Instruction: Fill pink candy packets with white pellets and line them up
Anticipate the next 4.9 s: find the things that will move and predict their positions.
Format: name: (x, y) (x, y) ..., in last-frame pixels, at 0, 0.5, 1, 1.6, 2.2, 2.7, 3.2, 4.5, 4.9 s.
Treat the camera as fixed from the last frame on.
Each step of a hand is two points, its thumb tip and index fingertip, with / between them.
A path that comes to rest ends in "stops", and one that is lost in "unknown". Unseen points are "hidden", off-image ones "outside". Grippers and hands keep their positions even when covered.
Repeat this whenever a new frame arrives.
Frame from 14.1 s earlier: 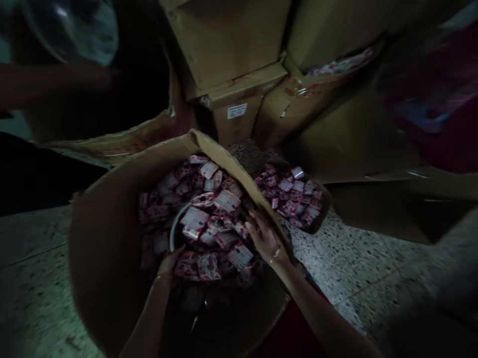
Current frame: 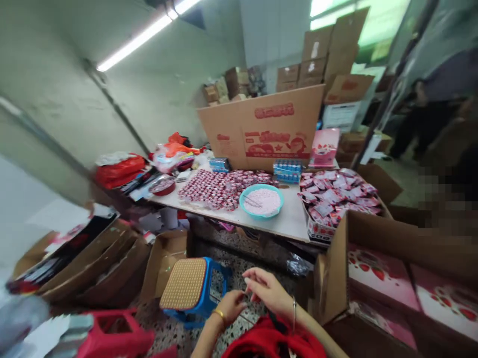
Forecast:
narrow metal scoop: (252, 202) (252, 202) (256, 204) (250, 201) (260, 207) (260, 196) (263, 189) (261, 192) (265, 182)
pink candy packet: hidden hidden hidden (309, 207) (280, 189) (275, 192) (271, 192) stops
right hand: (244, 279)/(243, 279) (284, 218)/(287, 221) (311, 209)/(314, 208) (302, 208)/(308, 206) (278, 187)/(283, 188) (274, 193)/(275, 189) (272, 193)/(271, 188) stops

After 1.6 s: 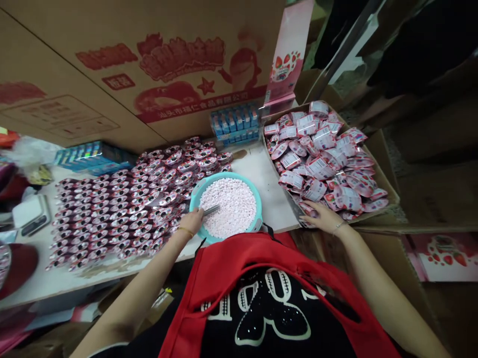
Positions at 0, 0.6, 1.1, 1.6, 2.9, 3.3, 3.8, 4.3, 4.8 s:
narrow metal scoop: (210, 211) (227, 208) (226, 208) (228, 204) (226, 204) (228, 193) (244, 150) (233, 149) (206, 219)
pink candy packet: (308, 209) (265, 205) (250, 201) (244, 204) (243, 202) (243, 202) (225, 154) (222, 153) (224, 149)
pink candy packet: hidden hidden hidden hidden hidden hidden hidden (280, 145) (268, 174)
left hand: (205, 215)/(204, 213) (230, 207)/(229, 205) (217, 210)/(219, 205) (220, 205)/(220, 206) (219, 207)/(219, 205) (221, 198)/(221, 194) (233, 152)/(237, 147) (231, 146)/(227, 145) (201, 219)/(203, 219)
right hand: (302, 216)/(303, 202) (264, 209)/(267, 198) (253, 206)/(249, 197) (249, 208)/(243, 199) (249, 206)/(242, 197) (244, 205)/(240, 196) (262, 166)/(264, 156) (279, 150)/(273, 142) (273, 169)/(276, 166)

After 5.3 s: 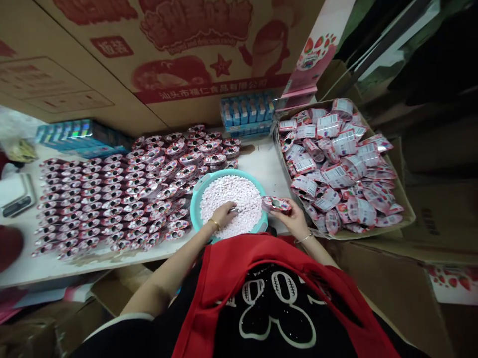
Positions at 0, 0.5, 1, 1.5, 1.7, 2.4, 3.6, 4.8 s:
narrow metal scoop: (235, 210) (234, 206) (215, 195) (234, 201) (236, 205) (241, 207) (254, 153) (235, 208)
pink candy packet: (277, 205) (251, 205) (258, 202) (272, 202) (273, 202) (251, 207) (236, 159) (237, 157)
pink candy packet: hidden hidden hidden hidden hidden hidden (319, 174) (253, 207)
left hand: (235, 212)/(237, 207) (223, 211)/(226, 208) (206, 200)/(209, 199) (232, 205)/(237, 200) (230, 208)/(231, 202) (230, 209)/(230, 211) (244, 163)/(243, 158) (225, 213)/(226, 210)
right hand: (272, 211)/(276, 201) (255, 210)/(251, 201) (261, 207)/(259, 198) (269, 206)/(273, 199) (270, 206)/(273, 199) (255, 211)/(251, 202) (311, 179)/(314, 170) (258, 212)/(253, 202)

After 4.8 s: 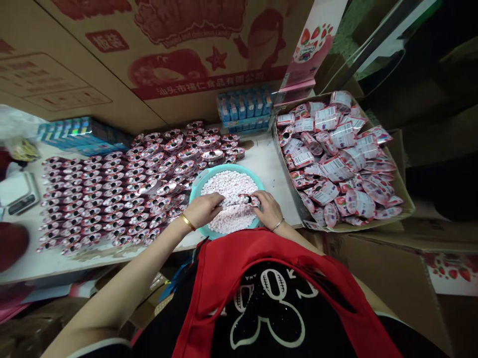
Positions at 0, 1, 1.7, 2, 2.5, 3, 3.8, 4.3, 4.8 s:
narrow metal scoop: (232, 202) (234, 204) (236, 204) (233, 198) (265, 153) (248, 136) (231, 197) (231, 202) (239, 201)
pink candy packet: (249, 200) (271, 195) (249, 204) (251, 203) (248, 154) (245, 137) (245, 144) stops
pink candy packet: hidden hidden hidden hidden hidden (303, 150) (280, 199) (260, 199) (250, 202)
left hand: (222, 207)/(224, 203) (236, 207)/(237, 202) (226, 206)/(226, 207) (227, 205)/(226, 200) (254, 160)/(255, 152) (248, 142)/(244, 136) (231, 199)/(234, 194) (223, 207)/(225, 200) (228, 203)/(229, 206)
right hand: (255, 205)/(251, 195) (270, 201)/(274, 193) (250, 207)/(246, 198) (250, 207)/(248, 197) (279, 167)/(287, 154) (290, 152)/(303, 140) (276, 201)/(280, 194) (260, 204)/(259, 194) (252, 206)/(247, 195)

